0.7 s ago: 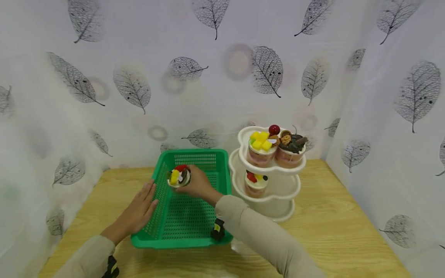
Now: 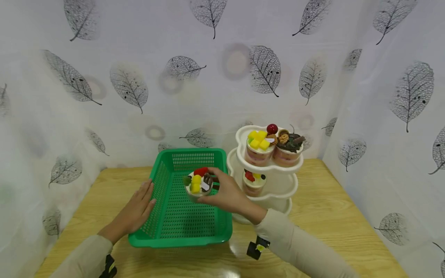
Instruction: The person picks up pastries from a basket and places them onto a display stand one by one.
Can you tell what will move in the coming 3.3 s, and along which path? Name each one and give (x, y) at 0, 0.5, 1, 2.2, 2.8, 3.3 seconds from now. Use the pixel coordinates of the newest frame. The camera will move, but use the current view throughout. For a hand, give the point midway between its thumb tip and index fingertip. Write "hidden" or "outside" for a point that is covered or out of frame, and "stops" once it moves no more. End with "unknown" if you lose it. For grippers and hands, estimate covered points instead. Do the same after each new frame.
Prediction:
cup pastry with mixed fruit and chocolate topping: (198, 185) (228, 194) (265, 202) (284, 181) stops
right hand: (201, 183) (232, 193) (266, 202) (287, 175) stops

